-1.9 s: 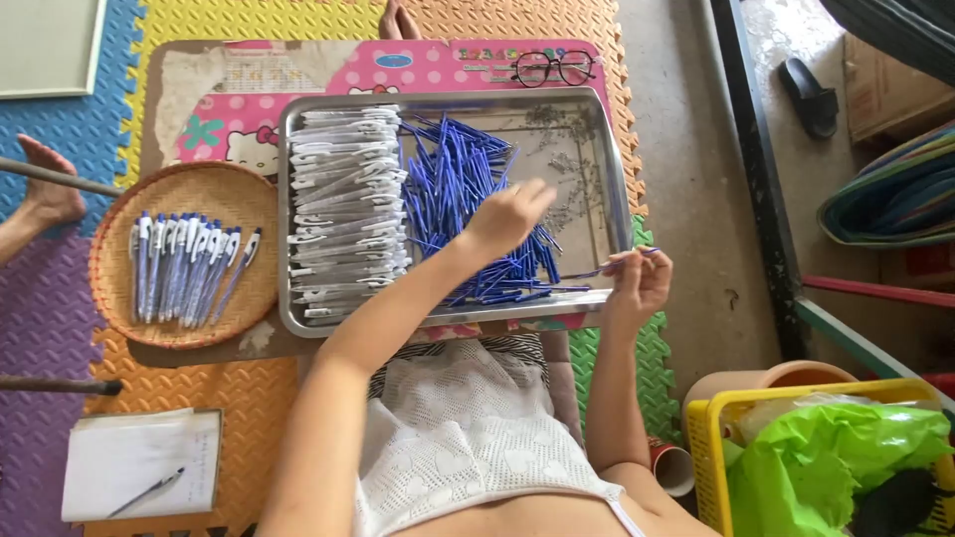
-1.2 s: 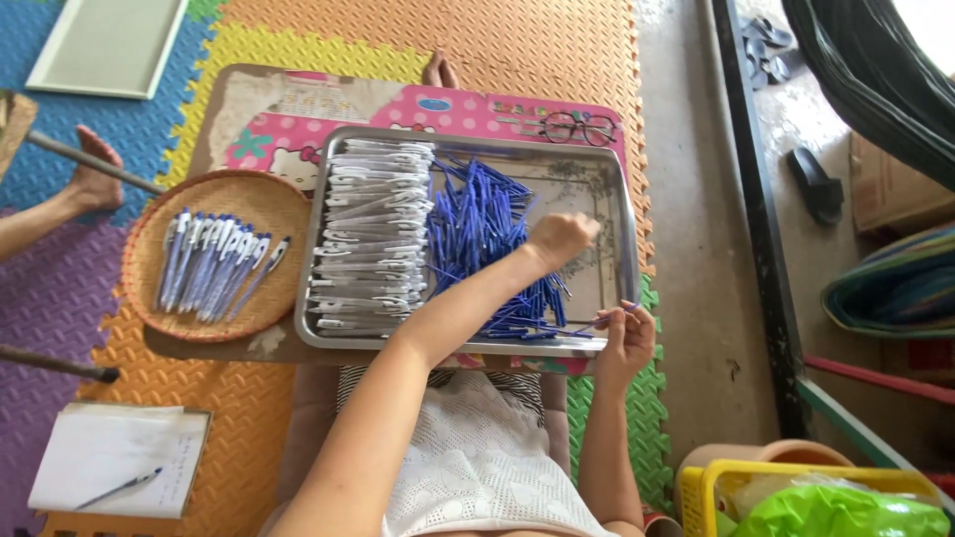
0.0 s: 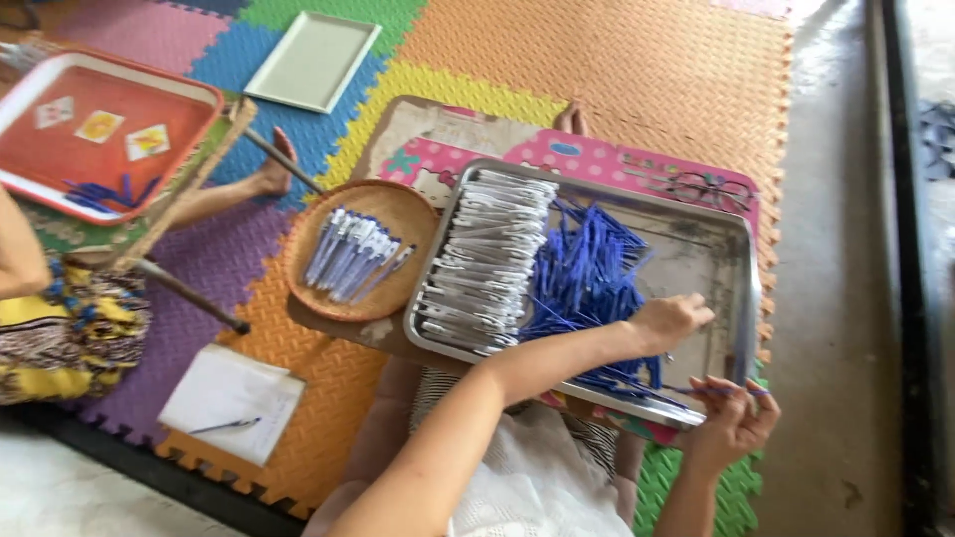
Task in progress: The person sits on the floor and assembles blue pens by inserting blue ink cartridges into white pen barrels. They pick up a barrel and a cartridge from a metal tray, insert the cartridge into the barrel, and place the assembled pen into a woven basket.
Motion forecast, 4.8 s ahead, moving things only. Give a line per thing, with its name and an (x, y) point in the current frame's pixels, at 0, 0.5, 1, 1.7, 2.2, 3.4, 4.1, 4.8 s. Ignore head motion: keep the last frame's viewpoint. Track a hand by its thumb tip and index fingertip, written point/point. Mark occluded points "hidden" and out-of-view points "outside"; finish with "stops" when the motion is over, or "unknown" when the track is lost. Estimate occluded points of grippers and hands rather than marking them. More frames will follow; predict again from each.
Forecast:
blue ink cartridge: (704, 392) (712, 387) (733, 348) (716, 390) (707, 381) hidden (670, 386) (646, 370)
left hand: (688, 320)/(699, 324) (704, 324)/(708, 321) (715, 335)/(723, 329) (685, 381)/(694, 380) (687, 369)/(700, 360) (645, 338)/(650, 327) (582, 292)/(589, 280) (587, 339)/(590, 319)
right hand: (738, 391)/(747, 384) (741, 382)/(745, 374) (720, 344)/(725, 341) (711, 374)/(709, 374) (699, 373)/(702, 366) (695, 337)/(686, 327) (684, 375)/(648, 391) (643, 375)/(636, 367)

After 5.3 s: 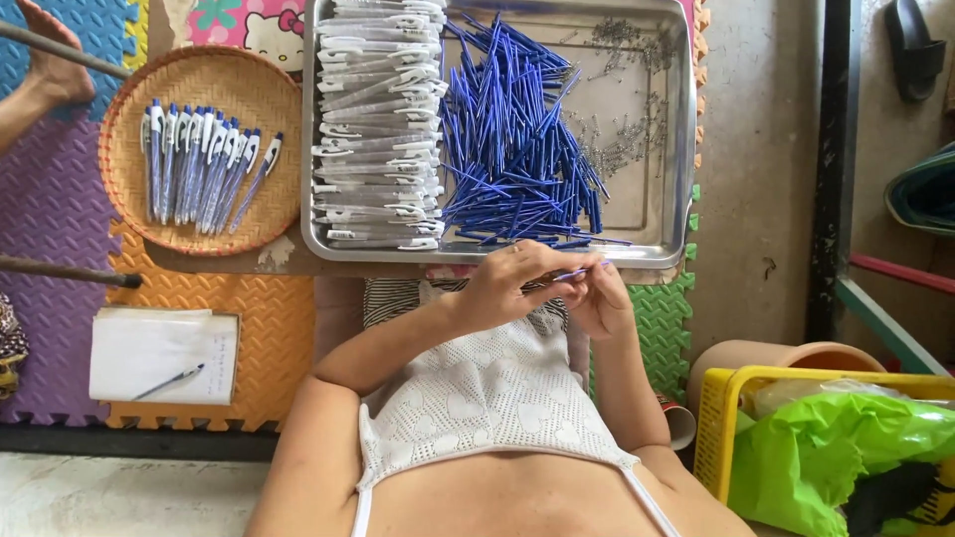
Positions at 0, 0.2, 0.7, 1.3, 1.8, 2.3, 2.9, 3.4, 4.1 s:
blue ink cartridge: (573, 273) (573, 253) (586, 247) (536, 237) (534, 237) (516, 266) hidden hidden hidden
white and clear pen barrel: hidden hidden hidden (384, 153) (418, 183) (487, 289) (476, 249) (462, 231) (495, 257)
blue pen plunger: hidden hidden hidden hidden hidden hidden hidden (553, 157) (554, 201)
left hand: (578, 288)/(586, 263) (552, 262)/(561, 221) (388, 155)/(397, 143) (361, 145)/(343, 96) (392, 171)/(378, 126) (486, 304)/(493, 288) (481, 269)/(481, 255) (469, 256)/(472, 240) (492, 287)/(496, 264)
right hand: (597, 269)/(585, 267) (629, 248)/(614, 244) (627, 247)/(616, 241) (563, 256)/(548, 238) (555, 250)/(536, 238) (530, 257)/(540, 227) (576, 180)/(571, 166) (539, 159)/(535, 151) (574, 194)/(557, 180)

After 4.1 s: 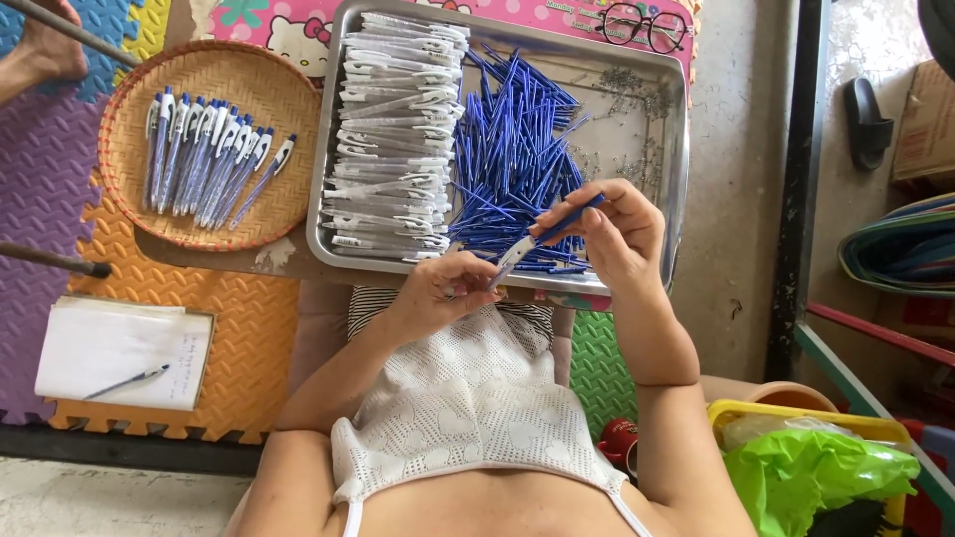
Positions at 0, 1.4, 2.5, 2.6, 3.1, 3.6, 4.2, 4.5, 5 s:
white and clear pen barrel: (500, 270) (488, 231) (518, 239) (520, 239) (527, 220) (540, 215) (541, 210) (526, 211) (505, 267)
blue pen plunger: (569, 219) (565, 206) (562, 191) (562, 191) (560, 176) (574, 179) (572, 171) (552, 180) hidden
left hand: (494, 299)/(501, 277) (497, 264)/(495, 244) (521, 279)/(522, 251) (522, 281)/(521, 252) (519, 269)/(520, 241) (531, 269)/(531, 236) (529, 268)/(531, 236) (519, 252)/(517, 222) (502, 281)/(500, 269)
right hand: (590, 214)/(572, 200) (599, 209)/(580, 195) (565, 189)/(546, 185) (566, 188)/(547, 185) (559, 179)/(537, 171) (582, 165)/(566, 163) (576, 169)/(558, 154) (540, 213)/(537, 146) (486, 265)/(488, 256)

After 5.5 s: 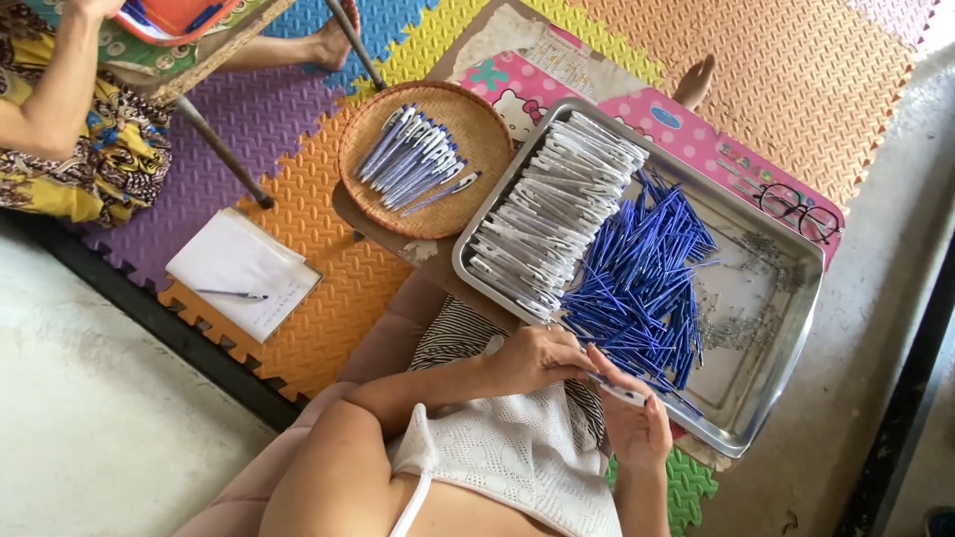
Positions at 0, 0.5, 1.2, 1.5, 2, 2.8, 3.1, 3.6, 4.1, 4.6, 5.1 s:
white and clear pen barrel: (609, 386) (599, 379) (440, 188) (442, 187) (444, 184) (439, 193) stops
blue ink cartridge: hidden hidden hidden hidden hidden hidden (663, 321) (650, 355) (739, 418) (752, 427) (757, 409)
left hand: (585, 377)/(596, 365) (579, 382)/(588, 370) (436, 198)/(435, 189) (433, 186)/(432, 172) (485, 193)/(495, 183) (665, 266)/(661, 262) (672, 310)/(670, 307) (632, 350)/(633, 345) (704, 345)/(715, 336) (747, 341)/(743, 336) (761, 389)/(771, 386)
right hand: (646, 400)/(612, 374) (591, 378)/(599, 362) (704, 388)/(728, 367) (562, 502)/(514, 497) unknown

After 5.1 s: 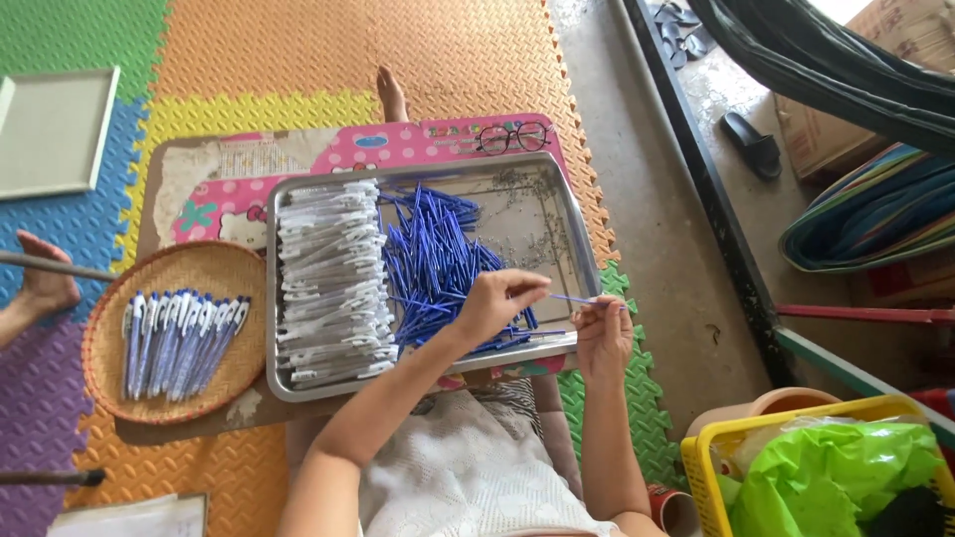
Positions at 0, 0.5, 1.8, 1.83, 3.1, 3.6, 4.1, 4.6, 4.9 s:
blue ink cartridge: (576, 298) (551, 308) (512, 332) (513, 331) (476, 345) (468, 364) (452, 367) hidden hidden
white and clear pen barrel: hidden hidden hidden hidden (414, 369) (422, 386) (425, 393) (423, 375) (426, 373)
left hand: (548, 292)/(552, 284) (517, 313)/(521, 303) (354, 235)/(358, 233) (355, 235)/(358, 234) (435, 372)/(448, 351) (432, 400)/(446, 375) (430, 406)/(443, 373) (429, 378)/(438, 360) (431, 377)/(437, 360)
right hand: (619, 305)/(602, 298) (593, 309)/(575, 305) (549, 325)/(533, 318) (549, 325)/(532, 318) (516, 339)/(500, 336) (494, 353)/(479, 353) (441, 366)/(437, 346) (465, 347)/(454, 328) (534, 306)/(531, 293)

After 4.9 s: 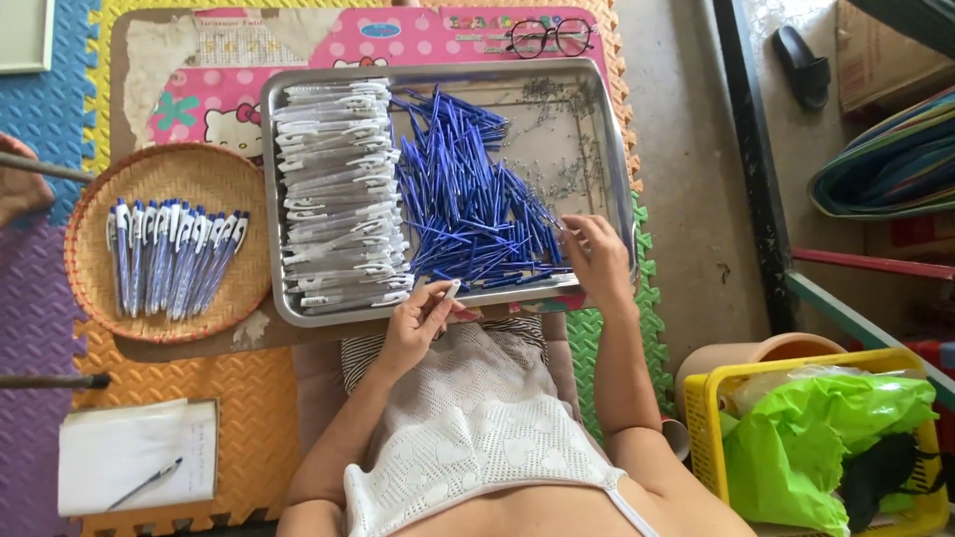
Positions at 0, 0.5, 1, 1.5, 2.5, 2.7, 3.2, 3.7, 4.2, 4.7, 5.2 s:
white and clear pen barrel: (443, 300) (445, 309) (447, 310) (443, 306) (418, 305) (419, 300) (429, 310) (437, 313) (364, 207) (464, 305) (454, 307)
blue pen plunger: hidden hidden (507, 174) (513, 179) (461, 298) (470, 297) (473, 298) (478, 302) (512, 284) (517, 275) (508, 279)
left hand: (449, 303)/(455, 287) (451, 308)/(462, 293) (455, 311)/(466, 295) (450, 307)/(462, 291) (448, 308)/(439, 296) (449, 309)/(441, 289) (454, 312)/(452, 305) (461, 325)/(461, 310) (383, 217)/(368, 202) (474, 308)/(489, 273) (463, 316)/(473, 289)
right hand: (562, 236)/(560, 221) (547, 218)/(537, 202) (509, 189)/(516, 179) (513, 201)/(511, 184) (460, 313)/(454, 303) (462, 311)/(458, 299) (466, 304)/(458, 289) (478, 312)/(472, 299) (518, 291)/(511, 282) (533, 271)/(525, 269) (525, 273)/(518, 271)

